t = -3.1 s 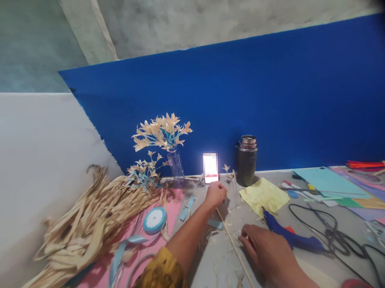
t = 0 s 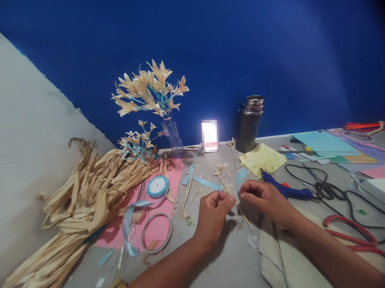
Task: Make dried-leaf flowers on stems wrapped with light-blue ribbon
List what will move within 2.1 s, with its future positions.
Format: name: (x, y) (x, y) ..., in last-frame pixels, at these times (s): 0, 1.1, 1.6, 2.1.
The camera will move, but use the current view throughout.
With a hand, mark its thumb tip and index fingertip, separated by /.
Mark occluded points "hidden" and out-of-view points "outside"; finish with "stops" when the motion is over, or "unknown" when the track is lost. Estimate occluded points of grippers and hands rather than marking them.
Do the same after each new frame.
light-blue ribbon strip: (240, 178) (227, 188) (226, 186) (228, 184)
left hand: (234, 195)/(230, 204) (236, 201)/(232, 206) (221, 186)/(219, 193) (233, 182)/(225, 184)
right hand: (240, 195)/(244, 200) (235, 194)/(236, 202) (232, 198)/(239, 204) (255, 197)/(255, 202)

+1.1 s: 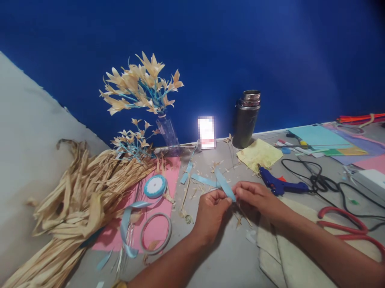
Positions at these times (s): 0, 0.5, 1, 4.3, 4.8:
dark-blue hot glue gun: (279, 185) (279, 185) (279, 185) (263, 150) (260, 152)
left hand: (235, 199)/(230, 204) (219, 184)/(218, 191) (231, 179)/(223, 181) unknown
right hand: (233, 191)/(235, 199) (231, 196)/(237, 201) (254, 193)/(253, 198) (264, 153)/(264, 163) (261, 156)/(261, 165)

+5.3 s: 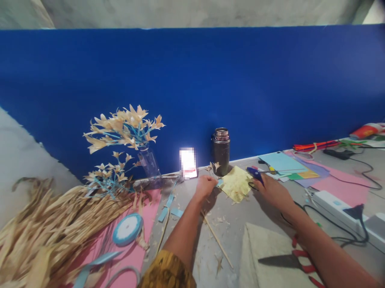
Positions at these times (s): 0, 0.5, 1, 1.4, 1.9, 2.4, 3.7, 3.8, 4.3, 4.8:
dried-leaf flower on thin stem: hidden (214, 148) (201, 175) (189, 186) (205, 193) (207, 196) (214, 206) (214, 206) (217, 209) (219, 208)
light-blue ribbon strip: hidden (227, 164) (216, 192) (215, 201) (209, 212) (207, 220) (214, 229) (214, 229) (216, 220) (211, 241)
dark-blue hot glue gun: (256, 175) (260, 197) (265, 216) stops
right hand: (254, 180)/(256, 183) (263, 194)/(260, 191) (216, 197)/(218, 201) (213, 200)/(221, 207) (207, 211)/(208, 209) (205, 219)/(206, 215) (211, 209)/(214, 213) (211, 209)/(214, 214) (212, 214)/(215, 214) (214, 213)/(223, 218)

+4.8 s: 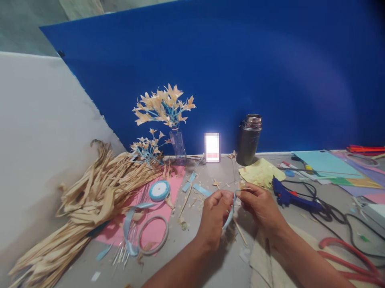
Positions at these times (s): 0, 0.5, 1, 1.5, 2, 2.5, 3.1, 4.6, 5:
dried-leaf flower on thin stem: (241, 188) (238, 190) (207, 170) (223, 177) (232, 183) (243, 189) (246, 192) (251, 201) (238, 188)
light-blue ribbon strip: (230, 214) (233, 198) (206, 178) (219, 186) (233, 194) (234, 196) (238, 198) (245, 210) (233, 197)
left hand: (233, 193)/(236, 200) (234, 197)/(232, 202) (210, 179)/(206, 185) (219, 186)/(219, 188) (224, 199)/(231, 198) (222, 200)/(231, 196) (232, 203)/(237, 201) (247, 215)/(242, 218) (231, 199)/(231, 203)
right hand: (235, 192)/(243, 199) (231, 196)/(238, 202) (270, 173)/(271, 177) (281, 180)/(278, 192) (259, 178)/(262, 182) (243, 196)/(240, 177) (243, 190)/(242, 175) (252, 203)/(241, 180) (246, 195)/(243, 170)

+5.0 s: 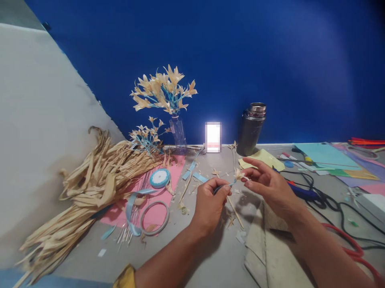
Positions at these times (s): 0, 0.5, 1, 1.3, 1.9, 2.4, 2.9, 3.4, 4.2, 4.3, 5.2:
dried-leaf flower on thin stem: (238, 176) (241, 179) (246, 181) (247, 180) (235, 177) (234, 174) (230, 168) (235, 174) (244, 178) (245, 178) (239, 181)
light-blue ribbon strip: (232, 184) (234, 185) (238, 186) (239, 190) (224, 183) (221, 182) (224, 177) (222, 186) (236, 188) (239, 189) (232, 184)
left hand: (231, 186)/(230, 190) (228, 188)/(233, 190) (236, 190)/(236, 190) (240, 192)/(234, 196) (222, 184)/(227, 187) (226, 182)/(226, 186) (224, 179)/(222, 184) (226, 184)/(226, 189) (235, 187)/(234, 192) (239, 190)/(235, 196) (225, 187)/(230, 189)
right hand: (245, 182)/(243, 159) (236, 185)/(241, 161) (243, 182)/(243, 163) (246, 185)/(244, 161) (228, 190)/(236, 196) (236, 187)/(240, 194) (232, 184)/(232, 193) (229, 185)/(229, 187) (241, 177)/(239, 180) (243, 180)/(240, 181) (231, 185)/(230, 186)

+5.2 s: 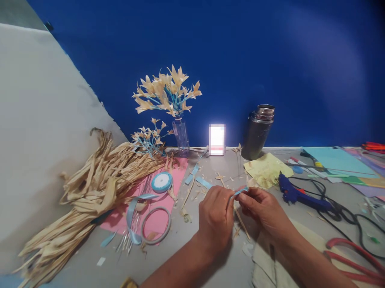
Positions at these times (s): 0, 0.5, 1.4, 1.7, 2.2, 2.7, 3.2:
dried-leaf flower on thin stem: (247, 190) (250, 185) (250, 184) (250, 186) (240, 174) (254, 152) (247, 151)
light-blue ribbon strip: (239, 193) (236, 198) (245, 206) (242, 206) (235, 198) (247, 170) (243, 166)
dark-blue hot glue gun: (299, 195) (299, 195) (299, 195) (299, 195) (299, 195) (291, 189) (293, 190)
left hand: (232, 196)/(237, 199) (235, 198)/(241, 192) (239, 198)/(238, 194) (243, 198)/(237, 201) (236, 190)/(230, 194) (249, 165)/(244, 168) (247, 161)/(243, 165)
right hand: (238, 194)/(237, 194) (241, 189)/(244, 195) (243, 190)/(247, 196) (241, 191)/(246, 196) (265, 185)/(267, 192) (309, 201)/(294, 188) (311, 200)/(297, 189)

